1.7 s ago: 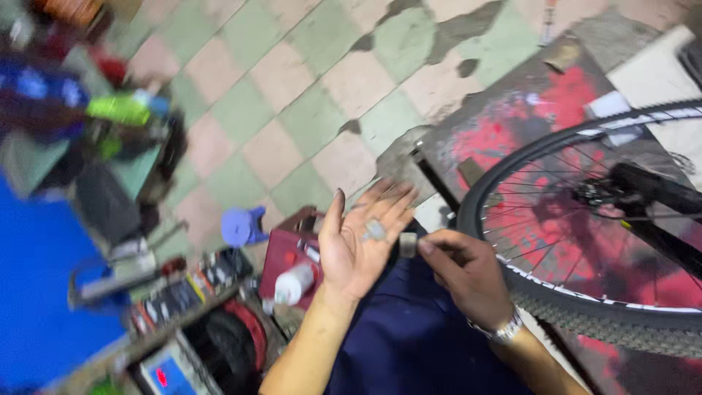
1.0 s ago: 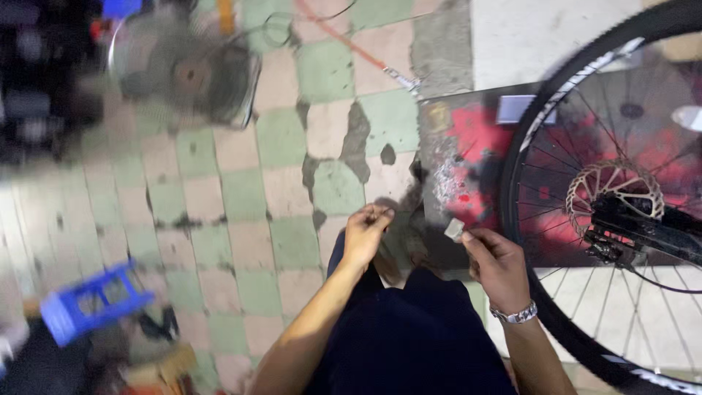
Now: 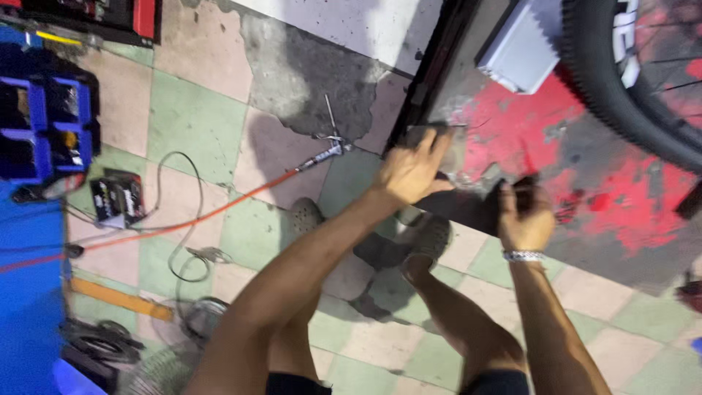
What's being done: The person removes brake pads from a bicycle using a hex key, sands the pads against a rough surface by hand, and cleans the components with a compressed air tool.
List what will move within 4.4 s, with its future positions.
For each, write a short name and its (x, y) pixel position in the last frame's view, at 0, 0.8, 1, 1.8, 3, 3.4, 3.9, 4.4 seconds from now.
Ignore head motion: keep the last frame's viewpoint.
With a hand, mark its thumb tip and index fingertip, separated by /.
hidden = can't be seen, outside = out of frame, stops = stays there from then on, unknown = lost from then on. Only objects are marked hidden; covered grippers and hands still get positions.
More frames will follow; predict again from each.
brown sandpaper square: (441, 148) (298, 126) (297, 123) (292, 113) (281, 100) (272, 83) (340, 154) (448, 241)
compressed air gun with orange hose: (329, 153) (324, 153) (328, 149) (317, 124) (314, 117) (314, 133) (319, 146) (346, 195)
left hand: (446, 186)/(445, 133) (292, 104)/(291, 102) (292, 109)/(287, 111) (287, 108)/(288, 106) (274, 87)/(274, 64) (264, 76)/(259, 54) (316, 108)/(319, 92) (436, 152)/(434, 110)
right hand: (507, 185)/(515, 193) (324, 153)/(342, 150) (324, 140)/(332, 148) (322, 108)/(322, 109) (306, 109)/(311, 112) (305, 122)/(309, 128) (305, 150)/(311, 142) (443, 202)/(451, 179)

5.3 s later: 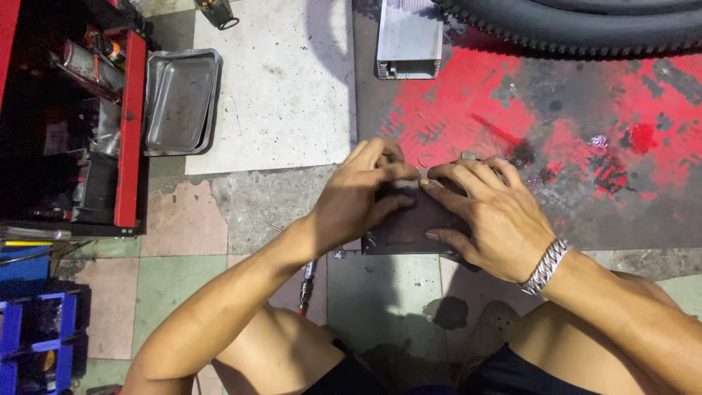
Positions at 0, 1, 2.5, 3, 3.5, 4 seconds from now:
small brake pad: (405, 184) (411, 208) hidden hidden hidden hidden
brown sandpaper square: (411, 216) (428, 203) (423, 203) stops
left hand: (404, 204)/(408, 176) (415, 216)/(417, 203) (413, 225)/(418, 207) (385, 219)/(397, 210) (388, 222)/(389, 211) (390, 233)/(395, 224)

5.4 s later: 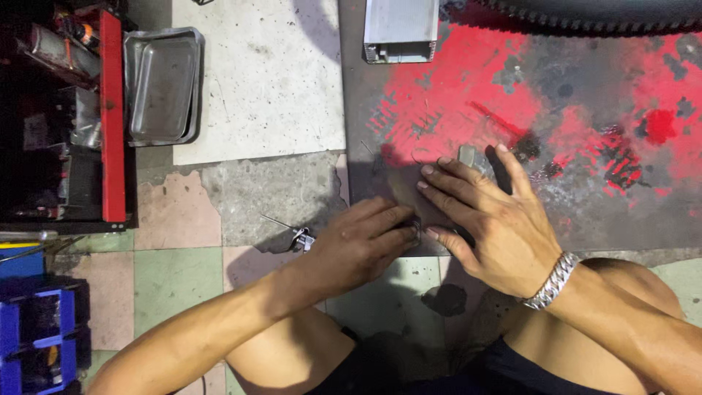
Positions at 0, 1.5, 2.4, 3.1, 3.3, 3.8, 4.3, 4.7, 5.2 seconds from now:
small brake pad: (412, 224) hidden (387, 181) (388, 203) (388, 210) (389, 226) (389, 217) (379, 185) (367, 150)
brown sandpaper square: (412, 200) (411, 204) (401, 203) (404, 204) (401, 206) (403, 203) (402, 201) (402, 204) (397, 197)
left hand: (407, 236)/(410, 220) (381, 209)/(394, 173) (386, 212)/(391, 198) (391, 230)/(397, 215) (390, 223)/(388, 212) (391, 250)/(392, 227) (383, 242)/(389, 226) (396, 194)/(389, 184) (339, 146)/(361, 145)
right hand: (433, 235)/(427, 186) (427, 228)/(419, 177) (416, 226)/(407, 186) (420, 226)/(407, 185) (417, 226)/(406, 186) (418, 227)/(407, 188) (417, 225)/(407, 187) (416, 222)/(408, 181) (415, 219)/(408, 178)

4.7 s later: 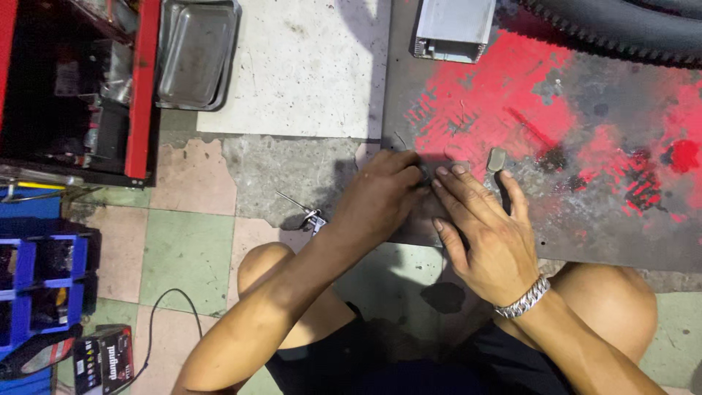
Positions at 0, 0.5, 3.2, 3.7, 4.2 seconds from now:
small brake pad: (408, 183) (400, 146) (444, 117) stops
brown sandpaper square: (428, 204) (424, 197) (446, 205) stops
left hand: (421, 194)/(417, 182) (374, 139)/(394, 141) (439, 218)/(446, 199) stops

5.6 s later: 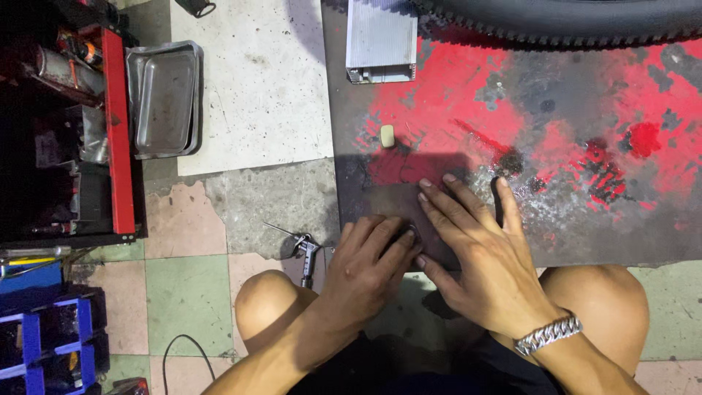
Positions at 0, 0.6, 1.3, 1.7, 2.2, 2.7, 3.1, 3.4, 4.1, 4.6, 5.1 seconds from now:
small brake pad: (409, 229) (405, 227) (400, 225) (402, 223) (397, 205) (392, 187) hidden hidden hidden hidden hidden
left hand: (410, 256)/(410, 232) (404, 233)/(408, 216) (404, 235)/(403, 221) (405, 231)/(406, 216) (401, 225)/(400, 215) (394, 225)/(394, 214) (390, 220)/(388, 209) (395, 221)/(391, 213) (394, 221)/(390, 216) (400, 222)/(396, 213) (398, 220)/(392, 210)
right hand: (423, 262)/(426, 199) (427, 253)/(424, 194) (424, 247)/(423, 191) (424, 246)/(424, 190) (425, 248)/(425, 192) (423, 247)/(423, 191) (423, 246)/(423, 189) (422, 242)/(423, 187) stops

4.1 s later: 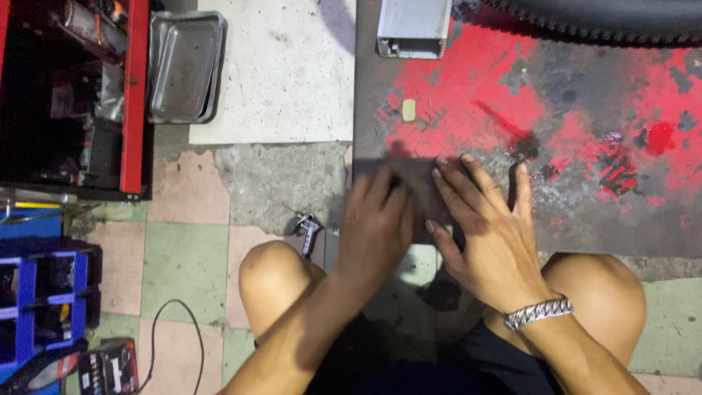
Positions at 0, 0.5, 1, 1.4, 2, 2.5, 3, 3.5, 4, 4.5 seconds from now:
small brake pad: hidden hidden hidden hidden hidden hidden hidden (420, 156) (385, 121) hidden
brown sandpaper square: (420, 195) (421, 195) (421, 193) (423, 192) (419, 189) (425, 194) (427, 193) (428, 192) (409, 174) (409, 174)
left hand: (406, 205)/(402, 200) (410, 207)/(408, 198) (409, 205)/(405, 194) (410, 199)/(407, 189) (416, 205)/(411, 197) (413, 205)/(409, 201) (420, 200)/(416, 191) (418, 171)/(414, 169) (368, 124)/(371, 124) (268, 194)/(275, 191)
right hand: (432, 228)/(437, 172) (432, 228)/(438, 171) (432, 227)/(439, 171) (432, 227)/(437, 172) (432, 226)/(437, 169) (432, 223)/(437, 169) (436, 230)/(437, 167) (433, 225)/(437, 161) (446, 223)/(459, 161) (335, 254)/(346, 240)

